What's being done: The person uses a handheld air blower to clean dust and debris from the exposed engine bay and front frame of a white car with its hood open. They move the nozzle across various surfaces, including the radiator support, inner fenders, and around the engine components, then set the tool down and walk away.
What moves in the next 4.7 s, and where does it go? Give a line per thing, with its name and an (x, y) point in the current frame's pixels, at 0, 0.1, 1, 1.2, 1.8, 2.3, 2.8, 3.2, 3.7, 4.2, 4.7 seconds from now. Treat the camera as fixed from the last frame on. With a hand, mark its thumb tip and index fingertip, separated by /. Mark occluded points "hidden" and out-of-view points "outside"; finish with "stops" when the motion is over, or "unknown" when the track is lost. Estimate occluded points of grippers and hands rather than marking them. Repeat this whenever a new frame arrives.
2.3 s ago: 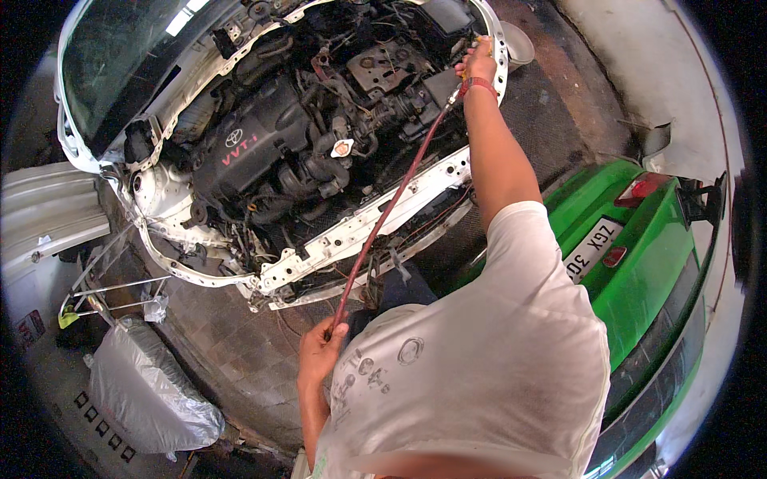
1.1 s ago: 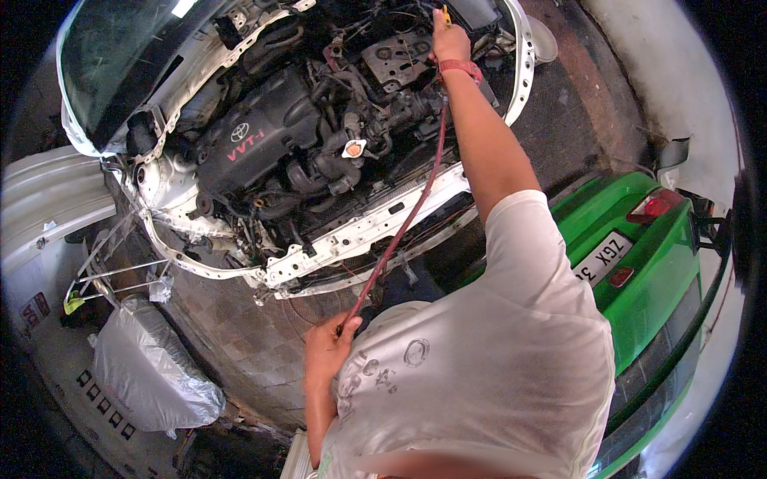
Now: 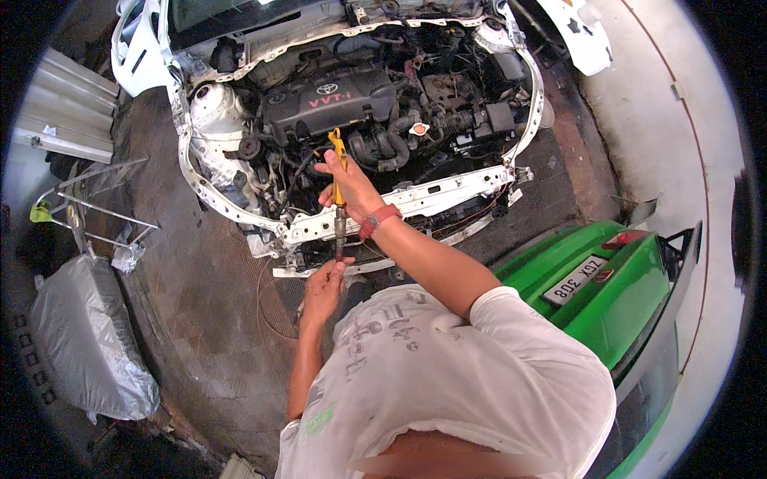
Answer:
yellow air blow gun: (339, 168) (341, 172) (462, 53) (451, 54) (470, 38) (505, 61) (534, 84) (523, 113) (527, 91) (516, 108) (526, 103)
red air hose: (339, 250) (343, 257) (404, 181) (395, 168) (420, 143) (456, 109) (468, 156) (474, 196) (488, 188) (482, 209) (488, 202)
left hand: (343, 264)/(350, 261) (346, 267)/(354, 265) (361, 314)/(353, 318) (364, 309)/(357, 315) (390, 283)/(378, 292) (411, 247)/(399, 249) (409, 255)/(397, 262) (382, 267)/(370, 273) (416, 262)/(403, 267) stops
right hand: (335, 145)/(326, 158) (338, 153)/(329, 164) (470, 52)/(445, 61) (461, 56)/(435, 60) (475, 40)/(451, 44) (517, 16)/(492, 22) (539, 81)/(518, 87) (531, 112)/(513, 126) (531, 90)/(517, 107) (517, 105)/(510, 126) (527, 102)/(520, 121)

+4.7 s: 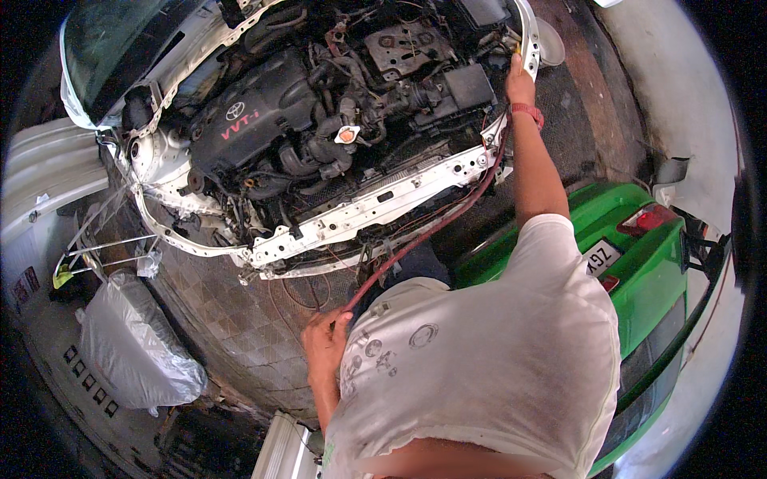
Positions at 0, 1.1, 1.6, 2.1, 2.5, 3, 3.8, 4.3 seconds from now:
yellow air blow gun: (515, 53) (391, 38) (498, 40) (532, 49) (519, 100) (490, 153) (502, 100) (500, 48)
red air hose: (445, 223) (439, 234) (413, 226) (411, 222) (412, 255) (375, 304) (390, 275) (423, 220)
left hand: (349, 314)/(341, 310) (349, 324)/(344, 322) (344, 325)/(339, 324) (340, 321)/(335, 319) (318, 319)/(314, 317) (284, 318)/(282, 312) (296, 325)/(293, 322) (342, 322)/(334, 321)
right hand: (514, 53)/(510, 75) (400, 37)/(400, 62) (498, 39)/(477, 57) (536, 53)/(508, 62) (523, 103)/(500, 119) (483, 161)/(478, 181) (509, 106)/(481, 119) (510, 44)/(483, 62)

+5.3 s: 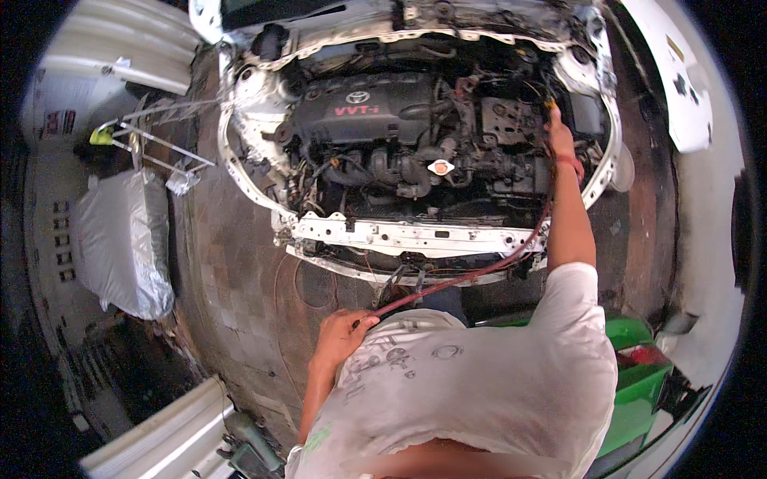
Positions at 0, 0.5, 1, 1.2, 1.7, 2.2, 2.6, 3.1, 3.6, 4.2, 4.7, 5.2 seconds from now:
yellow air blow gun: (550, 108) (576, 185) (391, 193) (328, 200) (287, 190) (289, 147) (282, 118) (267, 136) (269, 101) (231, 99) (242, 79) (252, 79)
red air hose: (482, 272) (445, 306) (321, 333) (284, 338) (263, 328) (248, 285) (243, 259) (240, 263) (215, 223) (187, 201) (189, 195) (197, 183)
left hand: (376, 318)/(371, 315) (344, 322)/(341, 320) (256, 326)/(257, 323) (229, 337)/(230, 335) (224, 352)/(224, 350) (209, 320)/(210, 319) (201, 299)/(203, 298) (195, 283)/(196, 283) (180, 256)/(182, 257) (162, 222)/(165, 223) (160, 209)/(162, 209) (163, 183)/(166, 184)
right hand: (555, 104)/(549, 121) (580, 187)/(559, 197) (391, 198)/(390, 212) (327, 202)/(334, 218) (283, 191)/(295, 205) (284, 146)/(291, 163) (277, 116)/(287, 135) (262, 133)/(272, 151) (262, 102)/(268, 114) (226, 97)/(237, 110) (235, 77)/(247, 97) (247, 80)/(255, 99)

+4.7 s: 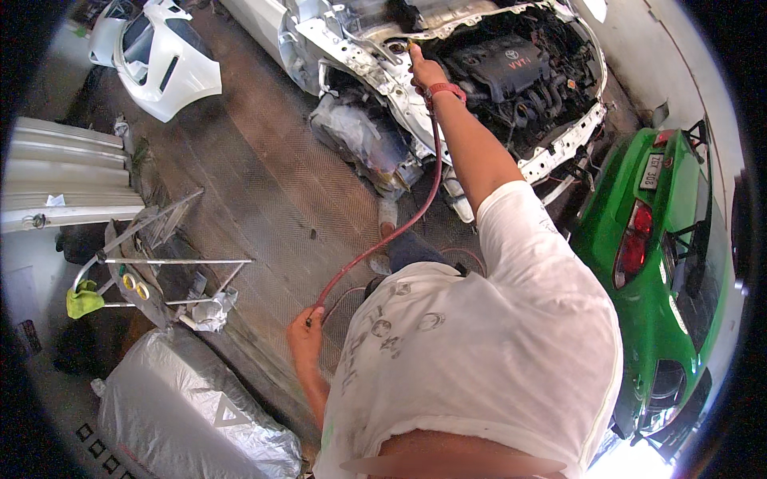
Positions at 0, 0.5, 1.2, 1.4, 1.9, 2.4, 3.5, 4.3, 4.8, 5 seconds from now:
yellow air blow gun: (412, 48) (405, 54) (460, 81) (462, 82) (465, 59) (509, 39) (506, 36) (473, 44) (444, 28) (392, 24)
red air hose: (404, 226) (410, 200) (360, 174) (342, 164) (377, 150) (430, 86) (449, 76) (445, 145) (417, 157) (368, 161)
left hand: (320, 310)/(315, 313) (308, 261)/(303, 266) (238, 197)/(237, 203) (229, 179)/(230, 186) (253, 176)/(247, 188) (319, 148)/(308, 165) (383, 145)/(366, 162) (321, 159)/(306, 176) (303, 168)/(293, 178) (291, 173)/(282, 178)
right hand: (411, 44)/(408, 74) (411, 51)/(408, 79) (480, 79)/(451, 86) (475, 80)/(445, 88) (476, 58)/(447, 66) (510, 39)/(488, 40) (509, 32)/(491, 37) (480, 47)/(457, 57) (453, 31)/(435, 53) (398, 27)/(388, 52)

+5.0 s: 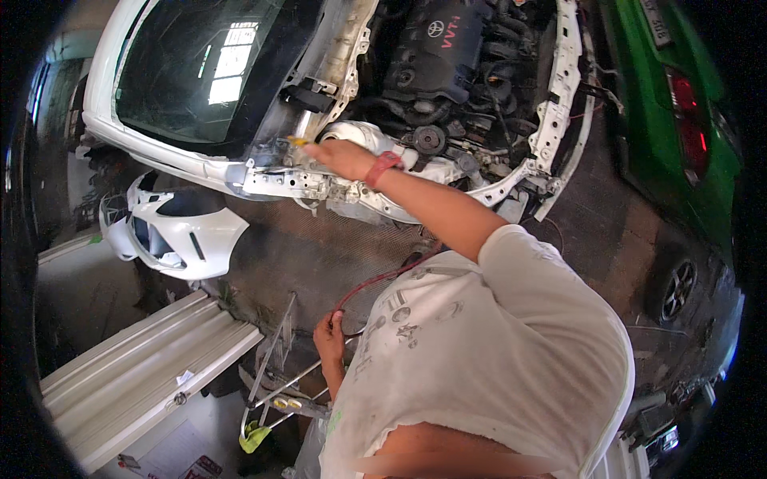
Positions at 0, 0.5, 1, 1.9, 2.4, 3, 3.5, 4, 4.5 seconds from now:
yellow air blow gun: (298, 143) (459, 117) (572, 157) outside outside outside (595, 146) (478, 202) (502, 165)
red air hose: (383, 275) (424, 284) (433, 262) (436, 137) (447, 125) (461, 129) (498, 257) (450, 306) (450, 305)
left hand: (337, 313)/(335, 314) (341, 305)/(339, 303) (339, 294)/(339, 296) (375, 279)/(374, 282) (382, 276)/(380, 278) (391, 266)/(385, 270) (381, 266)/(372, 267) (379, 294)/(372, 290) (363, 318)/(359, 315)
right hand: (303, 149)/(323, 162) (455, 127)/(454, 137) (580, 157)/(552, 161) outside outside outside/(546, 2) (603, 147)/(582, 164) (485, 217)/(490, 220) (504, 162)/(502, 188)

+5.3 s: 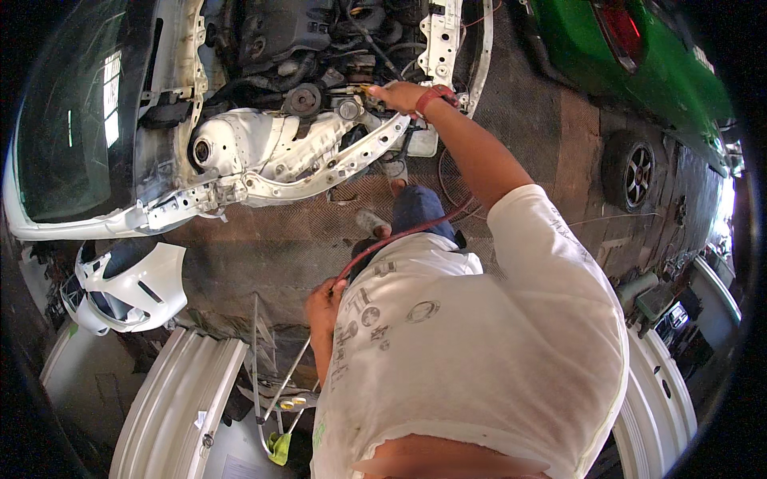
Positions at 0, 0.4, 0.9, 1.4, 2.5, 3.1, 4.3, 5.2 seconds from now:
yellow air blow gun: (366, 90) (373, 97) (352, 93) (355, 94) (281, 232) (470, 200) (424, 123) (530, 70)
red air hose: (410, 231) (420, 223) (403, 224) (406, 227) (322, 299) (377, 281) (404, 211) (445, 190)
left hand: (344, 281)/(340, 284) (352, 274)/(347, 274) (355, 277)/(349, 279) (357, 282)/(352, 285) (310, 279)/(317, 260) (333, 296)/(329, 285) (410, 241)/(385, 220) (372, 284)/(362, 287)
right hand: (365, 88)/(393, 109) (368, 99)/(397, 102) (348, 91)/(380, 95) (351, 91)/(384, 97) (270, 246)/(280, 227) (487, 214)/(452, 194) (434, 118)/(411, 136) (532, 68)/(511, 75)

